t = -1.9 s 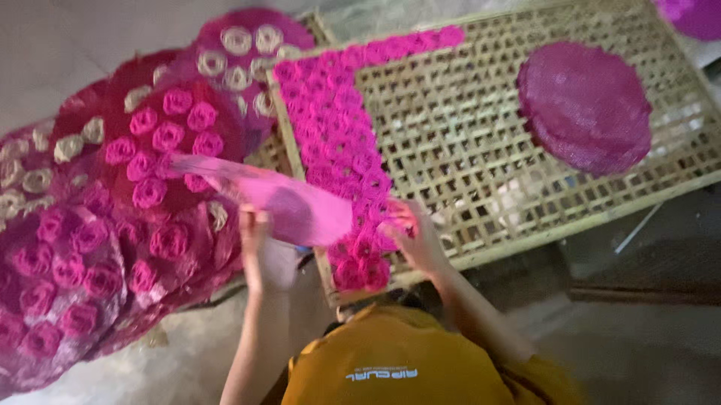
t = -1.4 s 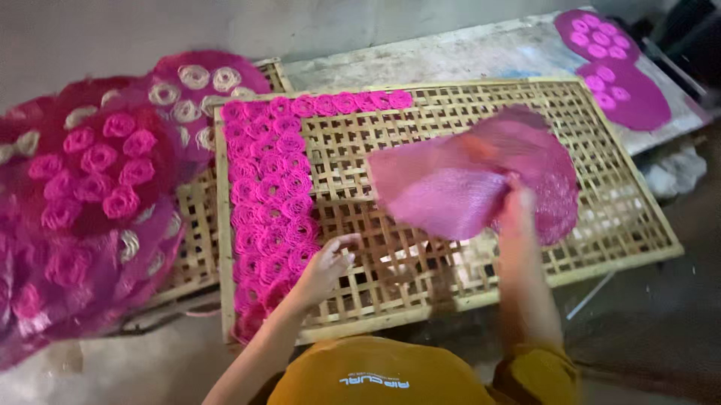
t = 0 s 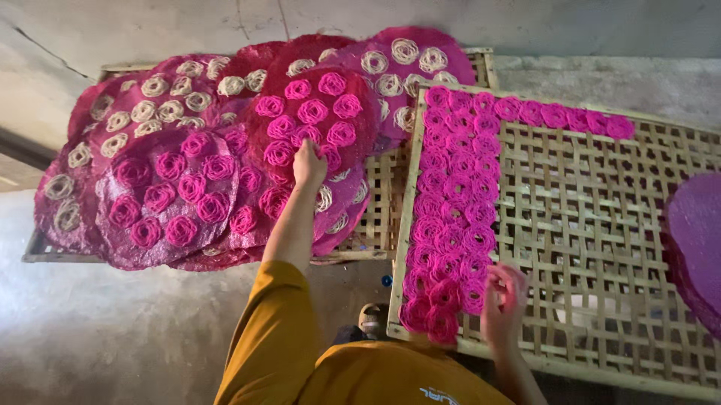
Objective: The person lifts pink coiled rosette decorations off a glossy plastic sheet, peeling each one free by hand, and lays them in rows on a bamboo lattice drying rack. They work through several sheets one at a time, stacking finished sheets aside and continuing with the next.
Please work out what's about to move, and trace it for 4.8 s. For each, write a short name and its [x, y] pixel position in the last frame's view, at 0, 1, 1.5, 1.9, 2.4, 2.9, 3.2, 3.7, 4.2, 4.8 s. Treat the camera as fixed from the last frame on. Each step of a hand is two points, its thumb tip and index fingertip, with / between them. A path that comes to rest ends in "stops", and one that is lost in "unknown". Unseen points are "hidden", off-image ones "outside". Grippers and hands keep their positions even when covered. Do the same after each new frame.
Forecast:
red plastic sheet: [312, 121] [312, 121] [312, 121] [312, 121] [367, 122] [288, 99] [439, 88] [518, 210] [557, 216] [480, 216]
magenta plastic sheet with rosettes: [270, 197] [270, 197] [270, 197] [270, 197] [270, 197] [270, 197] [270, 197] [301, 168] [310, 165] [297, 175]
pink coiled rosette: [327, 158] [471, 342] [473, 326] stops
left hand: [324, 152]/[316, 148] [405, 264]/[408, 245] [357, 185]/[347, 161] [350, 150]/[353, 142] [343, 117]/[343, 112] [248, 34]/[258, 37] [469, 101]/[479, 95] [404, 185]/[393, 163] [259, 144]/[247, 135] [406, 204]/[421, 205]
right hand: [486, 278]/[489, 267] [481, 337]/[475, 330] [499, 323]/[509, 305] [503, 323]/[505, 309] [527, 270]/[524, 260] [496, 229]/[486, 223] [567, 112]/[494, 101] [568, 172]/[545, 160] [610, 139]/[567, 129] [556, 238]/[525, 239]

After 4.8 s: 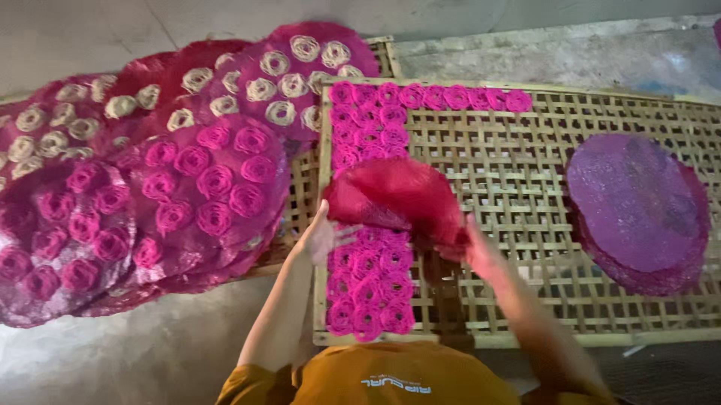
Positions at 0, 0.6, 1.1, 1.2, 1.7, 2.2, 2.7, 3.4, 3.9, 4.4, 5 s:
red plastic sheet: [397, 202] [383, 196] [388, 252] stops
pink coiled rosette: [251, 146] [251, 146] [251, 146] [251, 146] [401, 199] [421, 126] [412, 120] stops
pink coiled rosette: [254, 116] [254, 116] [254, 116] [254, 116] [254, 116] [370, 209] [373, 199] [435, 123] [407, 118] [430, 120] [430, 120]
pink coiled rosette: [340, 218] [340, 218] [340, 218] [340, 218] [340, 218] [340, 218] [340, 218] [340, 218] [340, 218] [328, 218] [397, 143]
left hand: [323, 201]/[345, 200] [322, 214]/[314, 206] [302, 243]/[310, 237] [319, 226]/[321, 216] [357, 210]/[349, 203] [367, 210]/[362, 205] [384, 201]/[378, 193] [371, 207]/[369, 193] [318, 243]/[305, 231] [336, 261]/[324, 255] [347, 291]/[342, 277]
right hand: [471, 212]/[447, 217] [435, 215]/[440, 212] [433, 290]/[425, 281] [417, 255]/[413, 249] [406, 213]/[410, 206] [424, 115]/[424, 105] [422, 112]/[421, 102] [438, 120]/[435, 105] [407, 125]/[414, 103] [346, 229]/[346, 224] [396, 143]/[395, 135]

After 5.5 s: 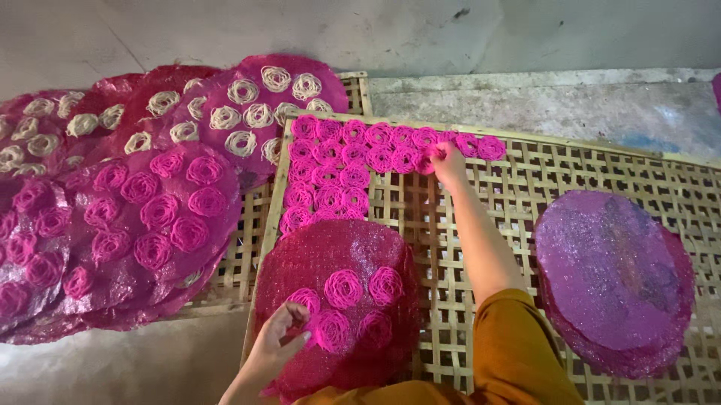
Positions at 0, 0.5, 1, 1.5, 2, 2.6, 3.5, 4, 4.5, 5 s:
pink coiled rosette: [302, 323] [351, 234] [447, 201] [460, 152] [453, 166] stops
pink coiled rosette: [342, 288] [342, 288] [342, 288] [342, 288] [342, 288] [340, 283] [470, 162] [469, 163] [466, 165] [476, 171]
pink coiled rosette: [303, 301] [303, 301] [303, 301] [303, 301] [303, 301] [303, 301] [303, 301] [305, 309] [302, 309] [402, 230]
pink coiled rosette: [331, 331] [331, 331] [331, 331] [331, 331] [331, 331] [331, 331] [331, 331] [331, 331] [331, 331] [384, 283]
left hand: [312, 336]/[308, 318] [342, 235]/[344, 227] [355, 252]/[355, 241] [334, 289]/[334, 275] [337, 299]/[331, 275] [339, 280]/[333, 273] [291, 314]/[279, 288] [287, 310]/[278, 302] [289, 312]/[283, 309] [337, 273]/[329, 265]
right hand: [429, 151]/[431, 144] [384, 199]/[365, 204] [441, 197]/[441, 195] [457, 140]/[457, 139] [459, 165]/[464, 155] [370, 289]/[367, 278] [476, 152]/[480, 144] [477, 145]/[475, 143] [465, 139]/[472, 135] [397, 218]/[384, 225]

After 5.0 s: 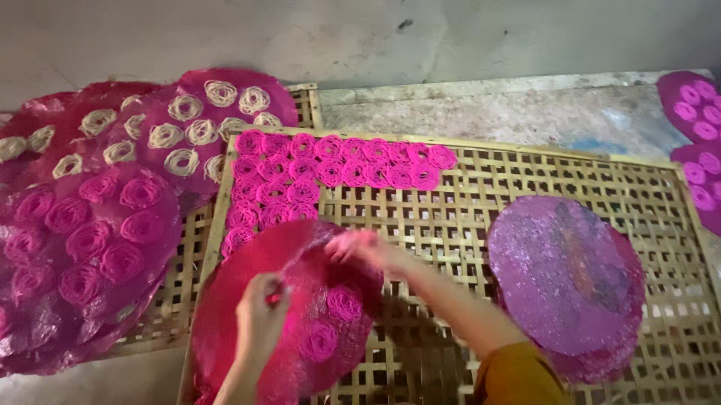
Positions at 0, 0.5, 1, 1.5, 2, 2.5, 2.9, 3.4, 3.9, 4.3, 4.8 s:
red plastic sheet: [287, 309] [403, 281] [425, 268] [425, 268] [396, 269] [373, 281] stops
pink coiled rosette: [347, 244] [409, 229] [453, 228] [455, 236] [465, 219] [390, 250] [376, 268] [350, 336] [393, 338] [458, 263] [442, 167]
pink coiled rosette: [332, 306] [384, 258] [361, 263] stops
left hand: [290, 291]/[282, 282] [286, 296]/[282, 279] [364, 266]/[361, 243] [362, 265]/[358, 236] [334, 294]/[317, 264] [383, 254]/[381, 247] [369, 258]/[370, 256] [348, 288]/[359, 283] [369, 285]/[384, 280] [399, 260]/[401, 247] [367, 289]/[367, 276]
right hand: [350, 230]/[339, 237] [408, 230]/[401, 224] [453, 228]/[450, 216] [460, 233]/[466, 231] [464, 211]/[467, 209] [401, 247]/[396, 232] [395, 263]/[389, 254] [391, 312]/[390, 305] [418, 303]/[413, 296] [450, 245]/[442, 238] [431, 158]/[431, 156]

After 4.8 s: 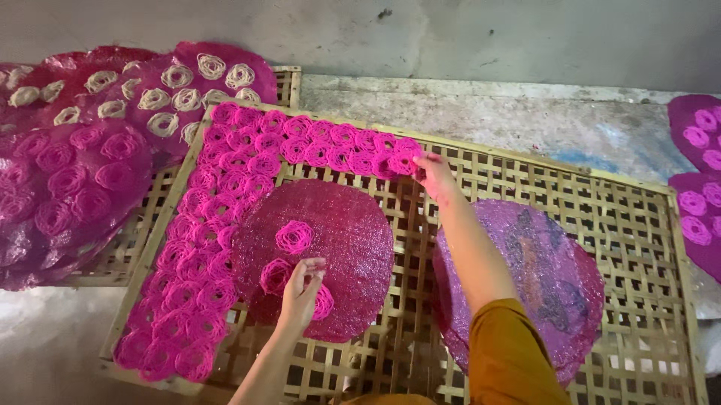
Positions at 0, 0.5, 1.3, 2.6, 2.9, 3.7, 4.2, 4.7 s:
red plastic sheet: [313, 260] [313, 260] [313, 260] [313, 260] [315, 257] [198, 257] [209, 256] [211, 249]
pink coiled rosette: [294, 236] [294, 236] [294, 236] [283, 233] [296, 239] [309, 217] [297, 173] [290, 175]
pink coiled rosette: [320, 303] [320, 303] [320, 303] [320, 303] [320, 303] [320, 303] [320, 303] [250, 260]
pink coiled rosette: [410, 147] [410, 147] [423, 131] [401, 148] stops
left hand: [321, 274]/[324, 261] [315, 281]/[321, 270] [310, 281]/[314, 271] [266, 229]/[251, 215] [294, 223]/[289, 214] [170, 269]/[189, 259] [184, 297]/[189, 284] [212, 281]/[223, 271]
right hand: [412, 155]/[413, 153] [421, 161]/[426, 156] [422, 125]/[431, 114] [312, 237]/[313, 227] [314, 229]/[324, 222] [343, 199]/[340, 198] [316, 165]/[321, 164] [264, 249]/[273, 249]

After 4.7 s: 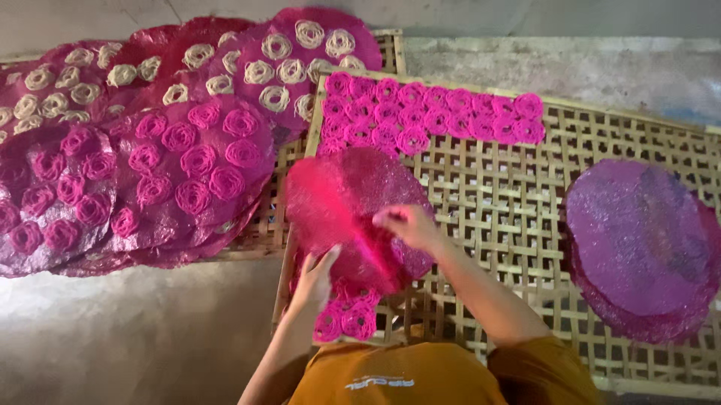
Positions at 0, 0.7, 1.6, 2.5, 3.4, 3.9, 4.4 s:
red plastic sheet: [358, 219] [347, 221] [355, 219] [357, 197] [336, 217] [356, 208] [598, 204]
pink coiled rosette: [377, 228] [430, 209] [440, 147] [440, 147] [440, 147] [440, 147] hidden
pink coiled rosette: [371, 266] [371, 266] [371, 266] [417, 242] [465, 148] [471, 153] hidden
left hand: [335, 251]/[340, 241] [295, 246]/[308, 239] [335, 262]/[334, 249] [355, 250]/[357, 239] [313, 256]/[311, 240] [369, 246]/[374, 236] [380, 272]/[379, 252]
right hand: [379, 217]/[382, 218] [446, 192]/[433, 196] [422, 175]/[428, 173] [421, 234]/[415, 233] [463, 145]/[478, 131] [387, 275]/[381, 225] [662, 222]/[662, 213]

